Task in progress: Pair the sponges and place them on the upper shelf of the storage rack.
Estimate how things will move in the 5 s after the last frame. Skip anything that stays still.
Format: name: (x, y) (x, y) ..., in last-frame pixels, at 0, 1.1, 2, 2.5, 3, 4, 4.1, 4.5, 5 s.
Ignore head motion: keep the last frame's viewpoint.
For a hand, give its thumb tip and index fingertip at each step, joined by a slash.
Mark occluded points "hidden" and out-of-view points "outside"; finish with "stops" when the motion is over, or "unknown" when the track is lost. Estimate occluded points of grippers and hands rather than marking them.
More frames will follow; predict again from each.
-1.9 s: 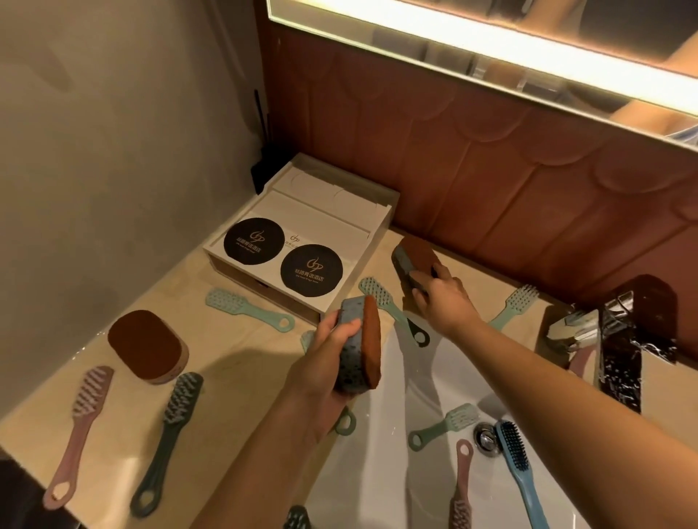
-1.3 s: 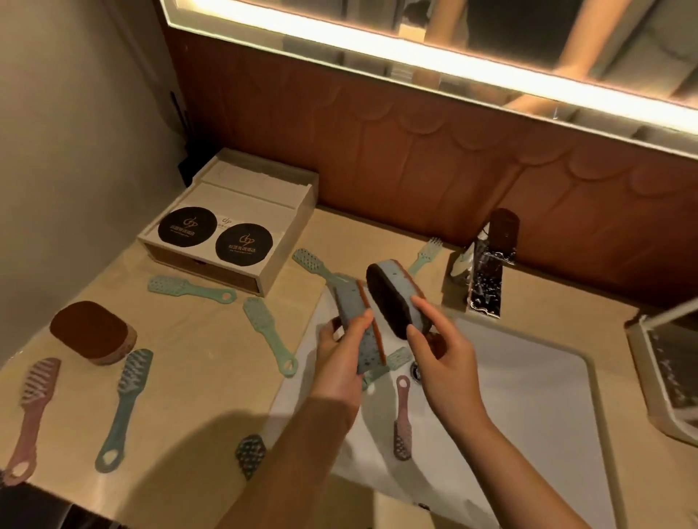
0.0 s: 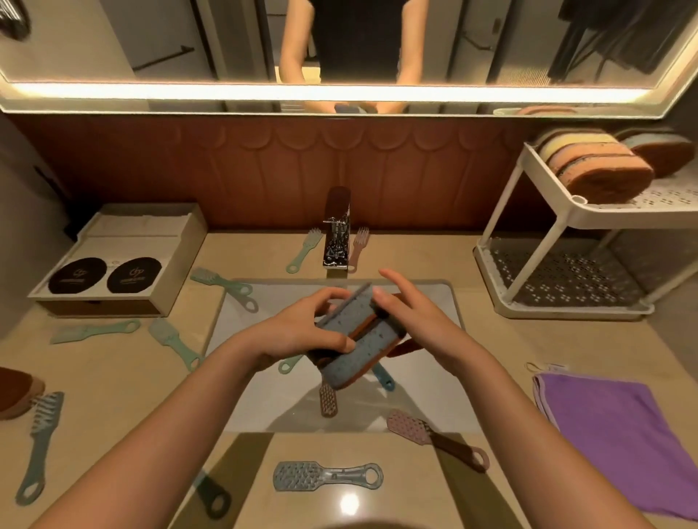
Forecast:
blue and brown sponge: (349, 317) (376, 298) (418, 267) (461, 182) (609, 95) outside outside (666, 152) (668, 150)
blue and brown sponge: (365, 351) (380, 329) (418, 290) (465, 217) (615, 136) outside outside (674, 179) (673, 176)
left hand: (359, 344)/(361, 297) (363, 285)/(358, 293) (391, 262)/(393, 274) (431, 196)/(422, 201) (576, 116)/(542, 121) (633, 168)/(632, 133) stops
right hand: (369, 285)/(372, 264) (381, 282)/(382, 294) (417, 268)/(411, 281) (467, 204)/(457, 204) (617, 118)/(586, 124) outside outside outside/(682, 168) outside

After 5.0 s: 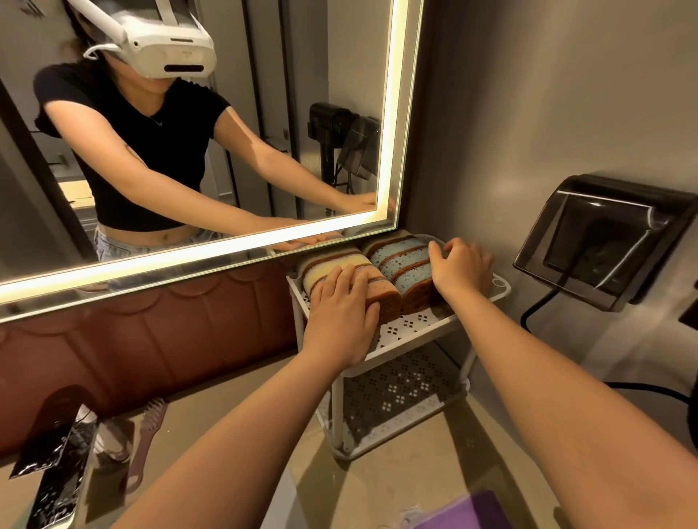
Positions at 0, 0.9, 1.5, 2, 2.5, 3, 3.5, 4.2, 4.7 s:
blue and brown sponge: (418, 285) (433, 279) stops
left hand: (379, 296)/(367, 262) outside outside unknown
right hand: (435, 242)/(448, 249) outside outside outside outside outside outside outside outside

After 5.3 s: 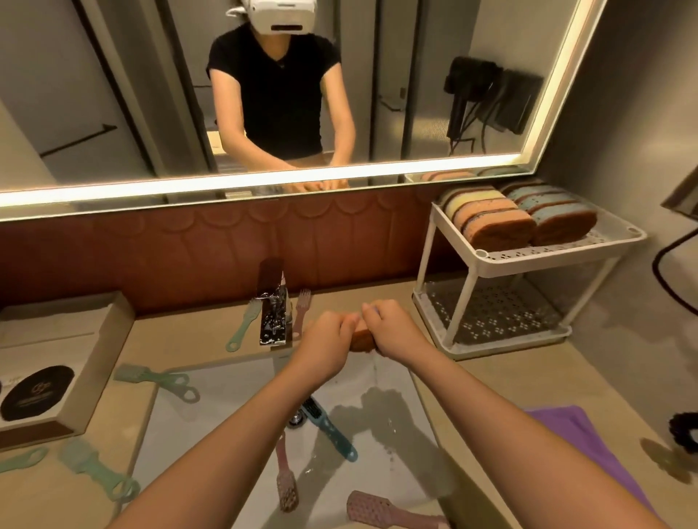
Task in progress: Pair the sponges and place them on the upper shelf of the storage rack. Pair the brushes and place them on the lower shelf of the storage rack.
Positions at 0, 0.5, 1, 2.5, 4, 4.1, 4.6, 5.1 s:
orange and brown sponge: (361, 335) (397, 269) (478, 212) (507, 236) stops
large blue-gray brush: hidden hidden hidden hidden outside outside (293, 487) (373, 415)
large pink brush: (393, 514) hidden hidden hidden outside outside (388, 466) (472, 382)
left hand: (354, 310)/(353, 342) (395, 244)/(386, 278) (478, 197)/(461, 200) (489, 257)/(481, 245) outside outside (281, 480)/(273, 463) (360, 386)/(359, 379)
right hand: (363, 303)/(370, 327) (401, 233)/(392, 256) (501, 192)/(504, 193) (510, 230)/(514, 235) outside/(376, 499) outside/(375, 497) (380, 458)/(385, 439) (457, 378)/(458, 357)

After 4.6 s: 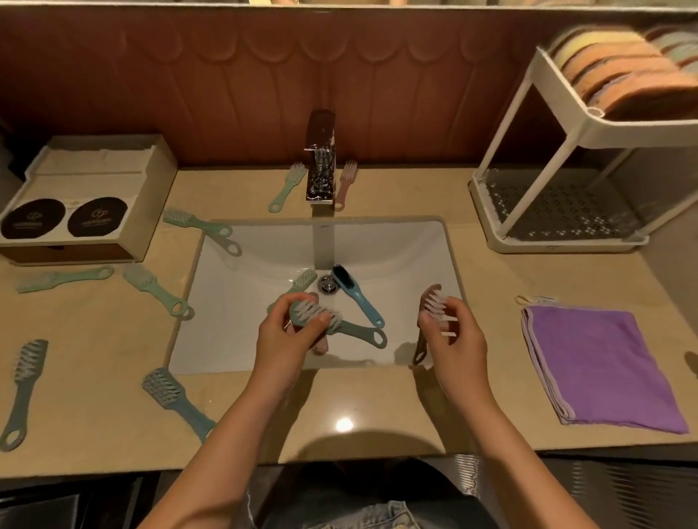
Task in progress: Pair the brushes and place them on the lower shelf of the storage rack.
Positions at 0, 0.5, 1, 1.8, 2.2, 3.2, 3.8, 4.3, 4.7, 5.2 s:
large blue-gray brush: (336, 324) (423, 274) (461, 270) (509, 259) (536, 238) (532, 220) (535, 223) (541, 216) stops
large pink brush: (430, 322) (530, 266) (552, 228) (548, 233) (540, 230) stops
left hand: (326, 314)/(320, 300) (411, 250)/(410, 244) (442, 249)/(444, 247) (478, 244)/(482, 241) (520, 231)/(518, 232) (536, 200)/(527, 200) (534, 201)/(527, 199) (446, 261)/(448, 262) (356, 305)/(355, 310) (287, 311)/(280, 307)
right hand: (422, 314)/(430, 299) (515, 259)/(522, 240) (539, 225)/(534, 217) (532, 228)/(522, 224) (532, 240)/(521, 232) (528, 221)/(522, 218) (532, 224)/(526, 215) (490, 257)/(484, 253) (404, 288)/(399, 291) (334, 321)/(323, 307)

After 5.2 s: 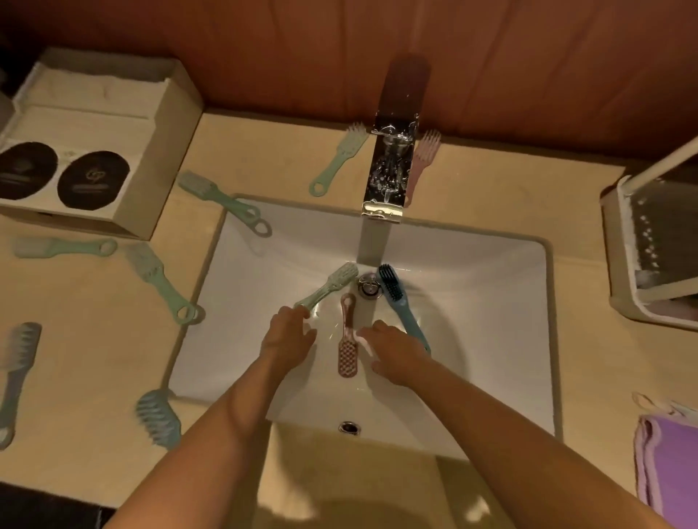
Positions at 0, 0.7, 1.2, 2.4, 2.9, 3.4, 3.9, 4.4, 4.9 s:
small green brush: (326, 288) (331, 292) (325, 321) (540, 325) (595, 277) (570, 275) (586, 285) (660, 347) outside
small pink brush: (348, 336) (352, 335) (353, 345) (653, 389) outside (651, 249) (664, 260) outside outside
left hand: (313, 325)/(306, 314) (318, 300)/(307, 299) (323, 326)/(318, 334) (520, 346)/(540, 346) (583, 287)/(603, 292) (561, 291)/(577, 296) (577, 299)/(594, 302) (643, 359)/(661, 366) outside
right hand: (367, 353)/(357, 327) (351, 354)/(337, 337) (345, 349)/(348, 326) outside/(660, 327) outside (669, 244)/(660, 232) (691, 264)/(676, 258) outside outside

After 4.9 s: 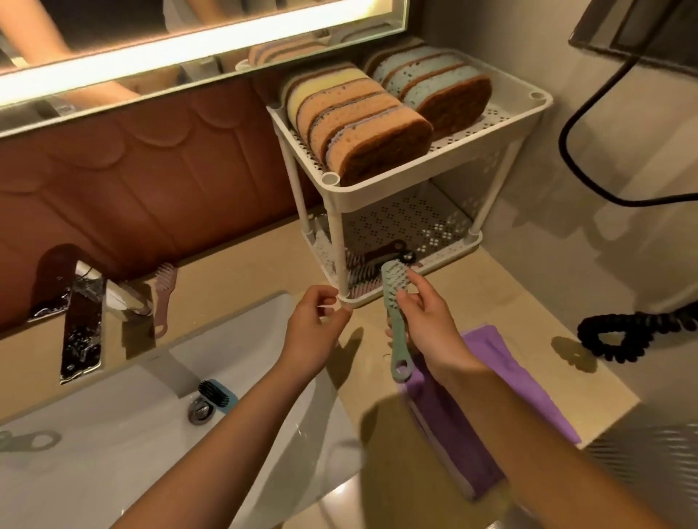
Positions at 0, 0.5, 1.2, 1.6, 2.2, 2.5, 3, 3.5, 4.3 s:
small green brush: (397, 317) (382, 252) (354, 248) (354, 245) (368, 241) (368, 241) hidden hidden hidden
small green brush: (63, 346) (63, 346) (63, 346) (63, 346) (63, 346) (63, 346) (63, 346) (63, 346) (68, 329)
left hand: (348, 301)/(342, 290) (348, 259)/(345, 252) (350, 260)/(345, 256) (347, 262)/(342, 260) (335, 279)/(332, 258) (270, 349)/(278, 338) (123, 442)/(129, 444) (46, 408)/(50, 404) (76, 353)/(61, 357)
right hand: (397, 289)/(400, 264) (381, 252)/(389, 248) (348, 230)/(351, 221) (347, 235)/(349, 232) (371, 273)/(366, 274) (317, 326)/(313, 324) (189, 392)/(189, 392) (155, 346)/(157, 342) (150, 328)/(156, 326)

